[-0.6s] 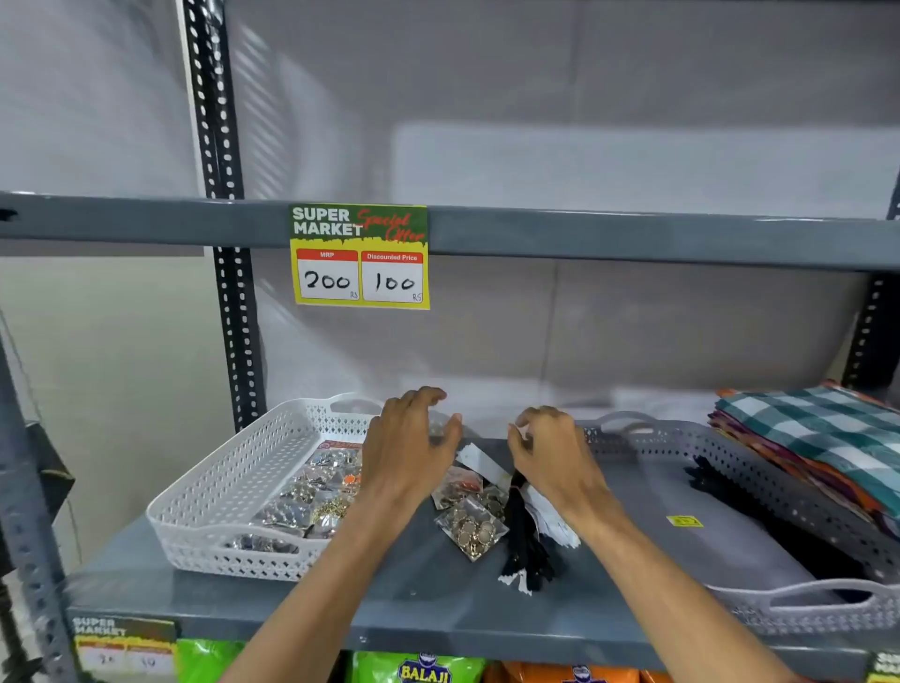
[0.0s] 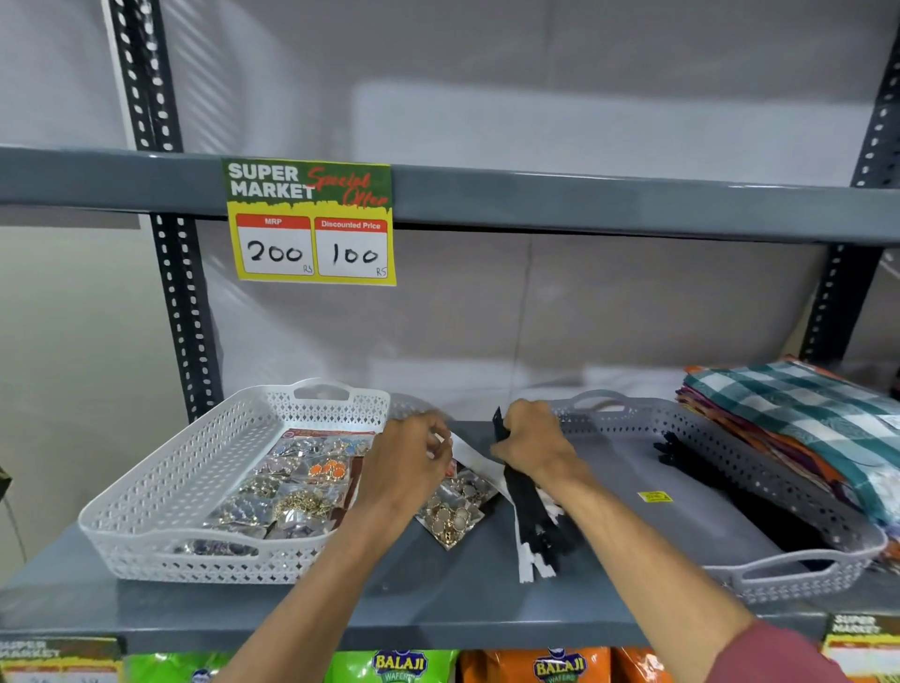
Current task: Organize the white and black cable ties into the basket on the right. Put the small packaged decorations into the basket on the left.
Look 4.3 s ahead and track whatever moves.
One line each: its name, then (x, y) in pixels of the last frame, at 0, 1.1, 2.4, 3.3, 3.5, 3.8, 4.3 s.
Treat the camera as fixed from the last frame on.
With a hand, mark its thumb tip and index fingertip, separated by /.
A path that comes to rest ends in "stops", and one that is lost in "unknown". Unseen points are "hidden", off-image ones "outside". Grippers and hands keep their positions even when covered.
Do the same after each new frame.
bunch of white zipper-like ties: (509, 486) (520, 497) (540, 499) stops
bunch of black zipper-like ties: (527, 500) (515, 463) stops
clear packet of orange decorations: (414, 465) (414, 465) (414, 465) (414, 465) (414, 465) (408, 464) (368, 375)
clear packet of silvery decorations: (472, 487) (472, 487) (472, 487) (472, 487) (472, 487) (435, 475) (424, 399)
left hand: (448, 442)/(455, 439) (481, 457)/(505, 459) (444, 501)/(447, 471) (409, 426)/(426, 424) (414, 449)/(432, 446) (413, 458)/(424, 451) (353, 370)/(365, 360)
right hand: (504, 455)/(513, 448) (562, 422)/(560, 427) (475, 496)/(478, 474) (450, 437)/(449, 448) (449, 457)/(459, 460) (468, 479)/(467, 478) (444, 394)/(447, 386)

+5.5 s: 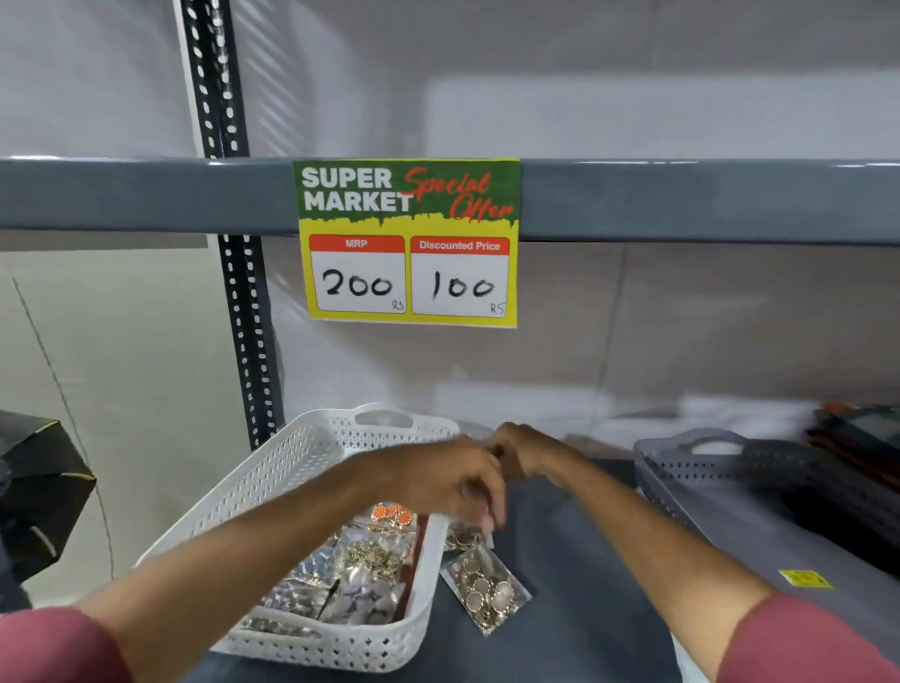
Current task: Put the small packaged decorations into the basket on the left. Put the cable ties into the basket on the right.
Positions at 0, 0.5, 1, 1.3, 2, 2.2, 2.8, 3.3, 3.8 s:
bunch of black zipper-like ties: (619, 526) (619, 526) (619, 526) (619, 526) (619, 526) (619, 526) (619, 526) (666, 614) (760, 498)
clear packet of gold-rimmed decorations: (485, 589) (489, 595) (372, 425) (324, 503) (327, 512) stops
clear packet of pinkish metallic decorations: (465, 537) (460, 471) (455, 414) (387, 505) (389, 518) stops
left hand: (487, 530)/(500, 525) (488, 583)/(510, 563) (375, 415)/(386, 413) (339, 484)/(342, 480) (484, 437)/(471, 444) (580, 460)/(567, 484) (670, 541)/(647, 540) (565, 531)/(544, 533) (573, 523)/(558, 529)
right hand: (493, 472)/(492, 484) (506, 498)/(497, 503) (458, 408)/(454, 398) (387, 477)/(383, 473) (532, 424)/(535, 429) (636, 466)/(625, 464) (702, 500)/(690, 514) (635, 559)/(628, 538) (747, 445)/(777, 460)

